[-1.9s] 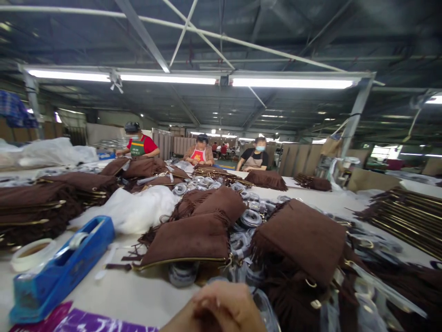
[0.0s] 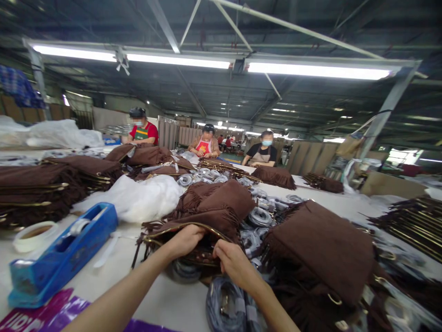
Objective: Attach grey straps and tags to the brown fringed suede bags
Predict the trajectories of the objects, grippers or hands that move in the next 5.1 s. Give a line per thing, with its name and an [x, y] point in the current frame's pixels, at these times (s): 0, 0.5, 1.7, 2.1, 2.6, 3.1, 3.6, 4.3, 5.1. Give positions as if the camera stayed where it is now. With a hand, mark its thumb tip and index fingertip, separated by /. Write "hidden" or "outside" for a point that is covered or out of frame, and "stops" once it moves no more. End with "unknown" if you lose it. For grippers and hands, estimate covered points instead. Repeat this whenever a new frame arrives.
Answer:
brown fringed suede bag: [190, 236] [197, 239] [197, 245] [196, 246] [194, 248] [201, 252] stops
coiled grey strap: [225, 304] [225, 304] [225, 304] [225, 304] [225, 304] [225, 304] [217, 304] [197, 284] [200, 294]
left hand: [203, 240]/[214, 241] [214, 251]/[229, 242] [223, 248]/[234, 235] [224, 243]/[235, 239] [226, 242]/[231, 246] [243, 276]/[239, 278] outside/[226, 318] [224, 258]/[217, 271] [224, 271]/[225, 262]
right hand: [217, 248]/[215, 260] [235, 238]/[231, 247] [235, 244]/[227, 249] [239, 245]/[234, 248] [231, 243]/[227, 242] [237, 239]/[234, 244] [237, 243]/[234, 245] [238, 239]/[236, 247] [231, 246]/[231, 254]

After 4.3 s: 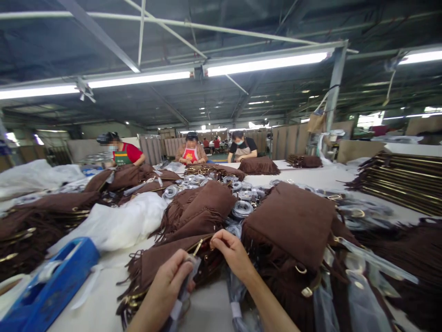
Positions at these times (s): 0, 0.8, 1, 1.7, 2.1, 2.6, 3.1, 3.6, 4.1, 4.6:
coiled grey strap: [181, 295] [184, 305] [185, 309] [185, 302] [188, 311] [192, 307] [192, 298] [197, 297] [195, 304] [193, 311]
left hand: [197, 262]/[193, 277] [197, 274]/[201, 265] [210, 254]/[209, 264] [186, 249]/[188, 262] [188, 256]/[192, 262] [200, 249]/[208, 252] [200, 246]/[198, 266] [209, 252]/[209, 267] [211, 257]/[208, 272] [208, 253]/[208, 271]
right hand: [212, 239]/[212, 248] [204, 248]/[205, 256] [207, 247]/[207, 255] [203, 252]/[206, 259] [204, 258]/[204, 264] [199, 259]/[203, 268] [218, 227]/[215, 232] [229, 222]/[219, 227] [208, 235]/[206, 241] [204, 246]/[206, 250]

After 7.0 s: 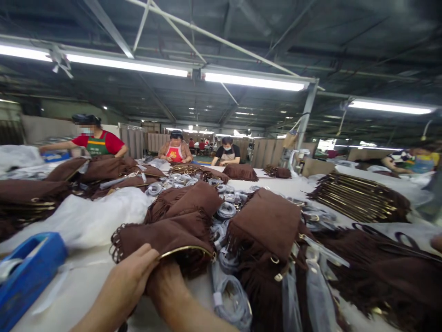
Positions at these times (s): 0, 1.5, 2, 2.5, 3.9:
brown fringed suede bag: [166, 240] [162, 260] [160, 260] [147, 249] [180, 254]
left hand: [154, 260]/[156, 271] [97, 328]/[106, 316] [84, 312]/[72, 331] [78, 265]/[80, 262] [155, 289]/[167, 276]
right hand: [149, 271]/[144, 261] outside/[97, 325] [146, 294]/[140, 289] [204, 231]/[203, 233] [199, 239]/[198, 230]

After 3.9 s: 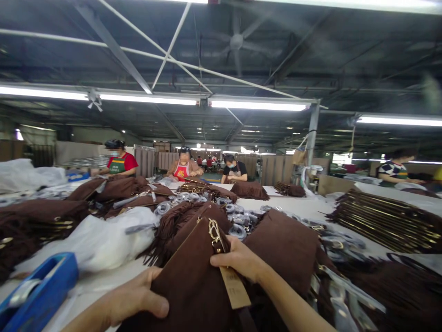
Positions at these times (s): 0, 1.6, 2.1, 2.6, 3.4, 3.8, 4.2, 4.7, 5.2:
brown fringed suede bag: [190, 281] [45, 194] [72, 217] [94, 238] stops
brown fringed suede bag: [209, 214] [209, 214] [209, 214] [209, 214] [203, 233] [202, 230] [185, 244] [150, 262] [146, 293]
left hand: [166, 318]/[177, 305] [18, 182]/[22, 185] unknown

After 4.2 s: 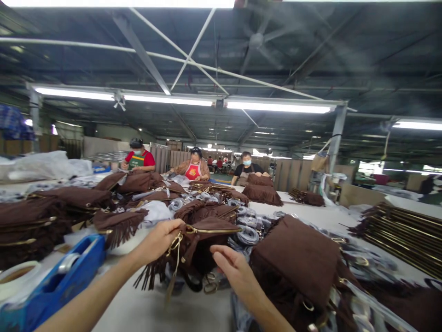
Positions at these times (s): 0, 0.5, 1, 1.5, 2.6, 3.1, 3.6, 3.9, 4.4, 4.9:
brown fringed suede bag: [204, 238] [176, 249] [175, 276] [177, 269] [191, 290] [187, 304] [185, 298] [177, 297] stops
left hand: [184, 231]/[186, 239] [144, 232]/[150, 237] [138, 255]/[148, 260] [131, 248]/[145, 252] [131, 323]/[142, 328] [96, 290]/[104, 287] [117, 271]/[123, 272] [109, 268]/[118, 268] stops
right hand: [213, 253]/[209, 255] [219, 253]/[220, 263] [179, 295]/[181, 283] [184, 252]/[187, 260] [188, 328]/[189, 330] outside outside [158, 283]/[154, 289] [136, 246]/[130, 249] [166, 228]/[168, 234]

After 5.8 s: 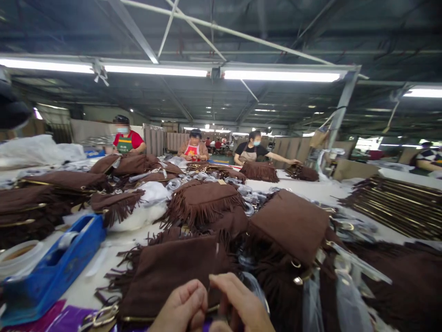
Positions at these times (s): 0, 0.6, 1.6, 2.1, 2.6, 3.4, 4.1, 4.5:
brown fringed suede bag: [176, 274] [178, 271] [183, 272] [186, 278] [167, 283] [197, 270] stops
coiled grey strap: [254, 290] [254, 290] [254, 290] [254, 290] [254, 290] [234, 229] [222, 248] [237, 256]
left hand: [206, 284]/[200, 303] [192, 300]/[197, 293] [170, 265]/[173, 273] [140, 278]/[141, 284] [234, 278]/[242, 289] [234, 223]/[233, 224] [224, 235]/[223, 235] [209, 224]/[217, 221]

